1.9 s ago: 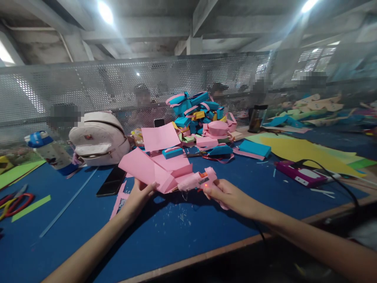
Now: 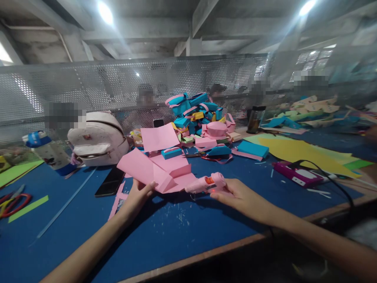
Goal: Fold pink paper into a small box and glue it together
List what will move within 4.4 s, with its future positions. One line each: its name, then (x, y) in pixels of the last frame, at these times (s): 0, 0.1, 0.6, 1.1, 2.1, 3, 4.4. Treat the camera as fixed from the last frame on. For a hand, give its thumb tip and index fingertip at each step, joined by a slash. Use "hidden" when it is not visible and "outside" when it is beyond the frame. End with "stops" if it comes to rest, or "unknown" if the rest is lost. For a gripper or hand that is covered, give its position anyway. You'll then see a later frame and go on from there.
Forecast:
folded pink paper box: (151, 174) (151, 174) (150, 173) (150, 173) (153, 174) (155, 172) (159, 173)
pink hot glue gun: (207, 184) (208, 185) (206, 182) (203, 184) (224, 164) (227, 163) (227, 163)
left hand: (157, 180)/(150, 170) (157, 180)/(149, 170) (156, 179)/(150, 169) (156, 180)/(150, 170) (157, 180)/(150, 170) (158, 183)/(154, 176) (163, 188)/(156, 168)
right hand: (210, 192)/(212, 197) (210, 193)/(211, 196) (208, 190)/(209, 192) (206, 193)/(203, 191) (232, 170)/(236, 166) (184, 183)/(186, 183) (184, 184)/(185, 183)

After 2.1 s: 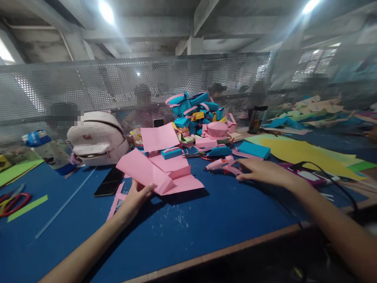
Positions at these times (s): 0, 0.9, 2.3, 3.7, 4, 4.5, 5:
folded pink paper box: (152, 175) (154, 172) (159, 173) (166, 184) (167, 187) (166, 184) (164, 186)
left hand: (156, 181)/(149, 170) (157, 183)/(153, 176) (162, 189)/(156, 168) (160, 191)/(161, 189) (167, 194)/(165, 194) (166, 187)/(168, 191) (164, 186)/(169, 188)
right hand: (232, 172)/(237, 167) (184, 184)/(186, 183) (183, 185)/(185, 184) (183, 189)/(183, 188) (182, 188)/(181, 188) (176, 184)/(178, 182) (174, 182)/(175, 181)

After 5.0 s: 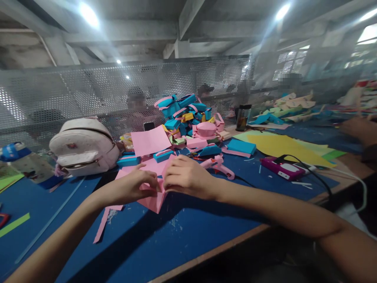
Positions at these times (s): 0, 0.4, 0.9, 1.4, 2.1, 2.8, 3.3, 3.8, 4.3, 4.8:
folded pink paper box: (154, 193) (154, 194) (155, 196) (155, 195) (157, 174) stops
left hand: (155, 192)/(160, 195) (155, 192)/(161, 195) (156, 193)/(160, 195) (157, 197)/(163, 192) (163, 197)/(159, 180) (156, 196)/(156, 195) stops
right hand: (164, 188)/(165, 187) (163, 188)/(165, 186) (163, 189)/(165, 186) (163, 189)/(167, 187) (169, 187)/(174, 185) (171, 194)/(174, 192) stops

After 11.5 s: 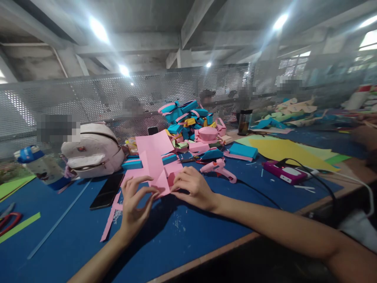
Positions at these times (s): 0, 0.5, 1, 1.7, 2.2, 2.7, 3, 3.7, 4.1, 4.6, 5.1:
left hand: (154, 192)/(158, 192) (145, 186)/(147, 188) (145, 183)/(145, 185) (143, 182)/(141, 185) (142, 182)/(136, 185) (142, 180)/(140, 183) (135, 176)/(133, 188) (138, 178)/(136, 178) (130, 173)/(127, 185) (136, 183)/(134, 186) (133, 177)/(125, 189)

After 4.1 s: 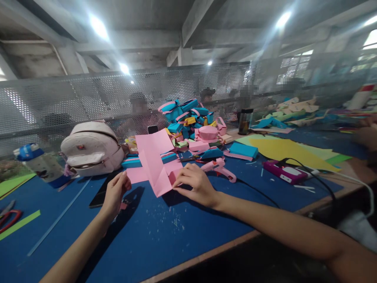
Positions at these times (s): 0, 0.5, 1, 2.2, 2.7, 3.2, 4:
folded pink paper box: (158, 173) (158, 173) (158, 173) (157, 174) (157, 174) (155, 177) (157, 189)
left hand: (129, 172)/(126, 183) (135, 182)/(133, 184) (132, 176)/(125, 188) (130, 180)/(127, 185) (138, 176)/(140, 174) (144, 177)/(144, 169) (150, 187)/(145, 167)
right hand: (174, 187)/(174, 187) (173, 187)/(174, 187) (173, 188)/(174, 188) (173, 188)/(175, 188) (173, 190)/(174, 189) (172, 195)/(173, 193) (180, 177)/(177, 179)

